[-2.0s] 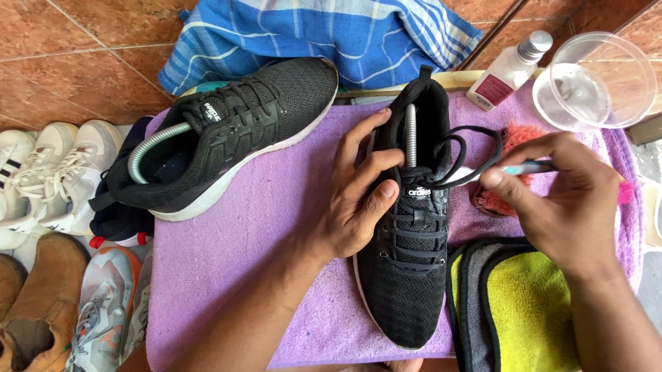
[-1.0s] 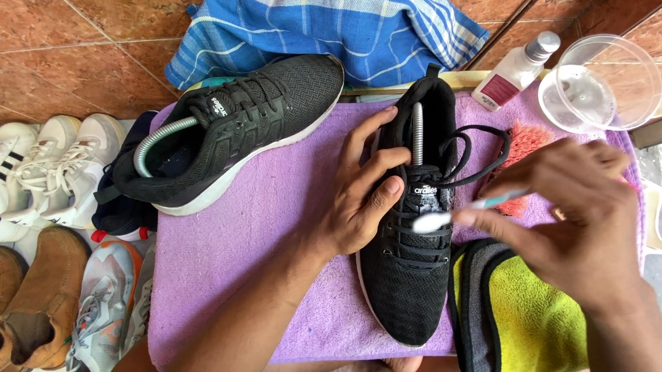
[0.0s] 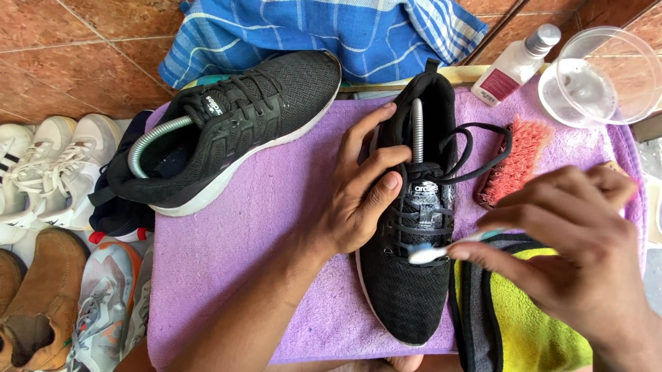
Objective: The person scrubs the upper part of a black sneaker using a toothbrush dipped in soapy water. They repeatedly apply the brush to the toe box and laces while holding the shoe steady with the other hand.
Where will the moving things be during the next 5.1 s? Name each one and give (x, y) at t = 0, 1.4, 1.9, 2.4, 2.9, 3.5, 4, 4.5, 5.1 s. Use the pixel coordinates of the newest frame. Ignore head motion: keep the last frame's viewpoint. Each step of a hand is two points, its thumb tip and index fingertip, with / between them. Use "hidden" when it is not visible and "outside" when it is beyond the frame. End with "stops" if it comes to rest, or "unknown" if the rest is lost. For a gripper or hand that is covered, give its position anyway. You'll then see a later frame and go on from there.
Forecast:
white and teal toothbrush: (478, 238) (480, 247) (479, 258) (471, 246) (473, 249) (462, 262) (486, 266) (510, 278) (466, 270)
right hand: (453, 255)/(479, 237) (453, 253)/(482, 240) (446, 266)/(475, 256) (435, 253)/(470, 239) (442, 259)/(473, 244) (428, 260)/(462, 255) (454, 269)/(492, 262) (479, 271)/(516, 274) (430, 271)/(466, 272)

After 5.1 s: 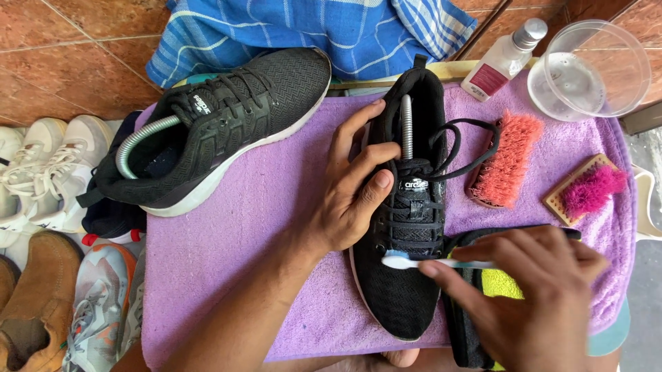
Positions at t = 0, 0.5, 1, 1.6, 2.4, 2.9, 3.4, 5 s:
white and teal toothbrush: (457, 263) (496, 258) (490, 260) (473, 286) (464, 285) (451, 319) (483, 282) (616, 94)
left hand: (381, 178)/(403, 155) (383, 177)/(405, 155) (384, 177)/(404, 155) (383, 177)/(404, 156) (383, 178)/(404, 155) (384, 178)/(406, 154) (384, 177)/(403, 154) (380, 176)/(399, 140)
right hand: (422, 265)/(458, 265) (467, 271)/(491, 260) (464, 273)/(484, 261) (442, 298)/(472, 287) (426, 279)/(470, 281) (426, 320)/(452, 317) (457, 282)/(492, 279) (647, 106)/(635, 83)

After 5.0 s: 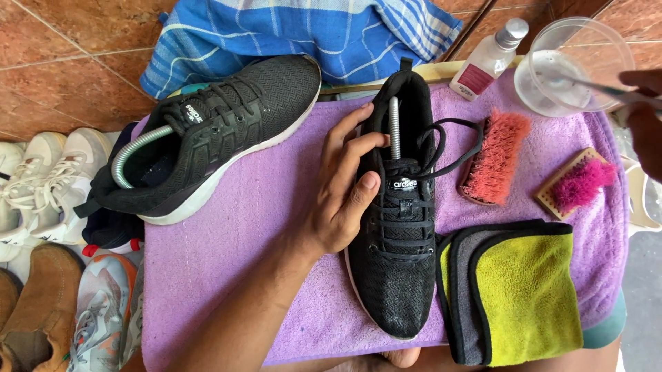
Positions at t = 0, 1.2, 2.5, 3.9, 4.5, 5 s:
white and teal toothbrush: (604, 89) hidden (446, 279) (438, 315) (441, 301) (467, 321)

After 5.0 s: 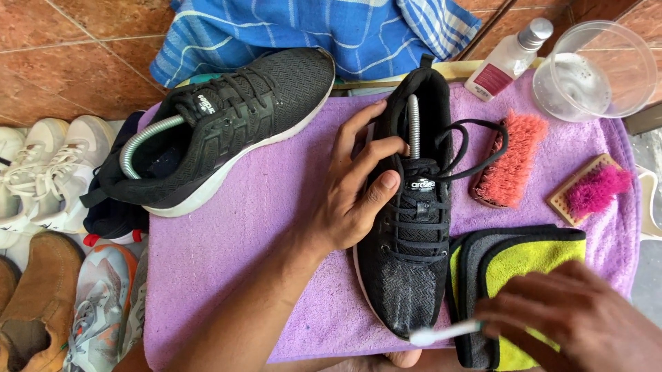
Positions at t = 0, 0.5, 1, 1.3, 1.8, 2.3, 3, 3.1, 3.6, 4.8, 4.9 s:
white and teal toothbrush: (476, 325) (470, 327) (471, 318) (478, 320) (473, 300) (464, 272) (487, 306) (487, 294) (479, 299) (601, 107) (608, 97)
left hand: (389, 178)/(407, 151) (390, 178)/(408, 151) (390, 179)/(407, 149) (391, 179)/(407, 150) (390, 179)/(408, 150) (391, 178)/(408, 149) (390, 178)/(407, 151) (390, 179)/(408, 151) (390, 179)/(407, 151) (395, 191)/(408, 149) (395, 190)/(408, 149)
right hand: (494, 323)/(480, 306) (489, 323)/(477, 300) (487, 310)/(476, 295) (494, 310)/(481, 292) (486, 299)/(472, 283) (484, 287)/(463, 269) (505, 310)/(485, 287) (504, 308)/(482, 289) (499, 313)/(472, 299) unknown

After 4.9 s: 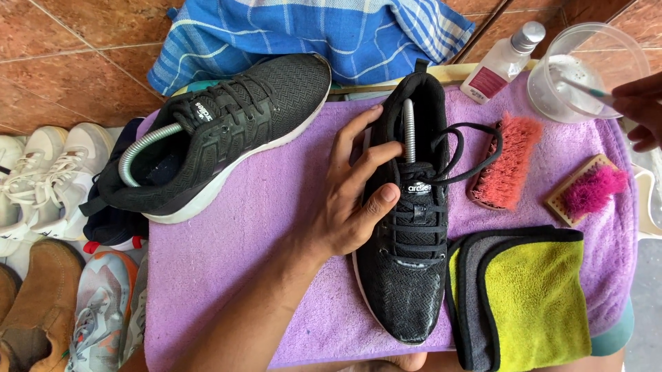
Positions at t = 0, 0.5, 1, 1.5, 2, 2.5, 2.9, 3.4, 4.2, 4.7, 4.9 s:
white and teal toothbrush: (600, 94) (605, 112) (603, 131) (515, 236) (481, 235) (487, 204) (478, 192) (487, 175) (486, 194) (466, 216) (488, 202)
left hand: (390, 191)/(402, 150) (382, 182)/(400, 152) (384, 182)/(399, 156) (380, 182)/(388, 156) (390, 190)/(396, 156) (390, 187)/(399, 155) (376, 180)/(400, 156) (375, 175)/(401, 155) stops
right hand: (618, 100)/(615, 91) (631, 127)/(629, 118) (620, 154)/(614, 137) (540, 242)/(513, 231) (453, 247)/(481, 226) (463, 217)/(492, 200) (458, 201)/(492, 181) (464, 184)/(501, 168) (463, 200)/(497, 189) (445, 222)/(472, 205) (460, 212)/(490, 199)

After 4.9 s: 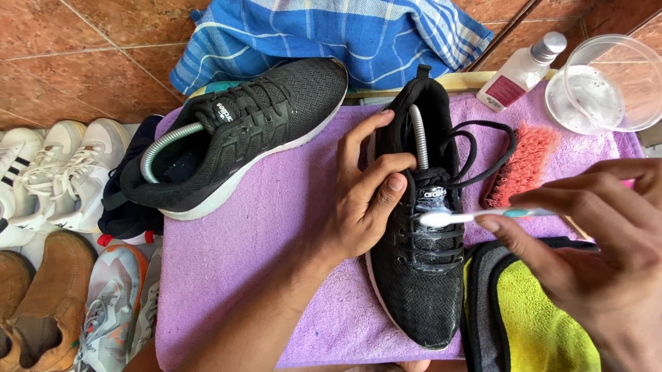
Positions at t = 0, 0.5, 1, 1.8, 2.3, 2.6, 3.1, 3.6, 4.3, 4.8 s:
white and teal toothbrush: (503, 213) (518, 215) (517, 233) (512, 254) (478, 315) (472, 324) (484, 304) (489, 255) (474, 297) (566, 196)
black lace-up sneaker: (420, 212) (421, 211) (420, 211) (420, 211) (425, 209) (421, 208) (420, 193) stops
left hand: (395, 181)/(416, 165) (394, 181)/(414, 168) (393, 181)/(413, 169) (394, 182)/(413, 169) (410, 198)/(421, 157) (403, 195)/(412, 165) (399, 178)/(408, 137) (401, 179)/(412, 140) (401, 179)/(412, 141) (400, 175)/(410, 136)
right hand: (474, 222)/(505, 211) (496, 228)/(520, 211) (492, 244)/(513, 231) (486, 266)/(509, 255) (461, 318)/(483, 299) (454, 326)/(482, 314) (475, 313)/(494, 294) (461, 272)/(491, 255) (451, 311)/(471, 295) unknown

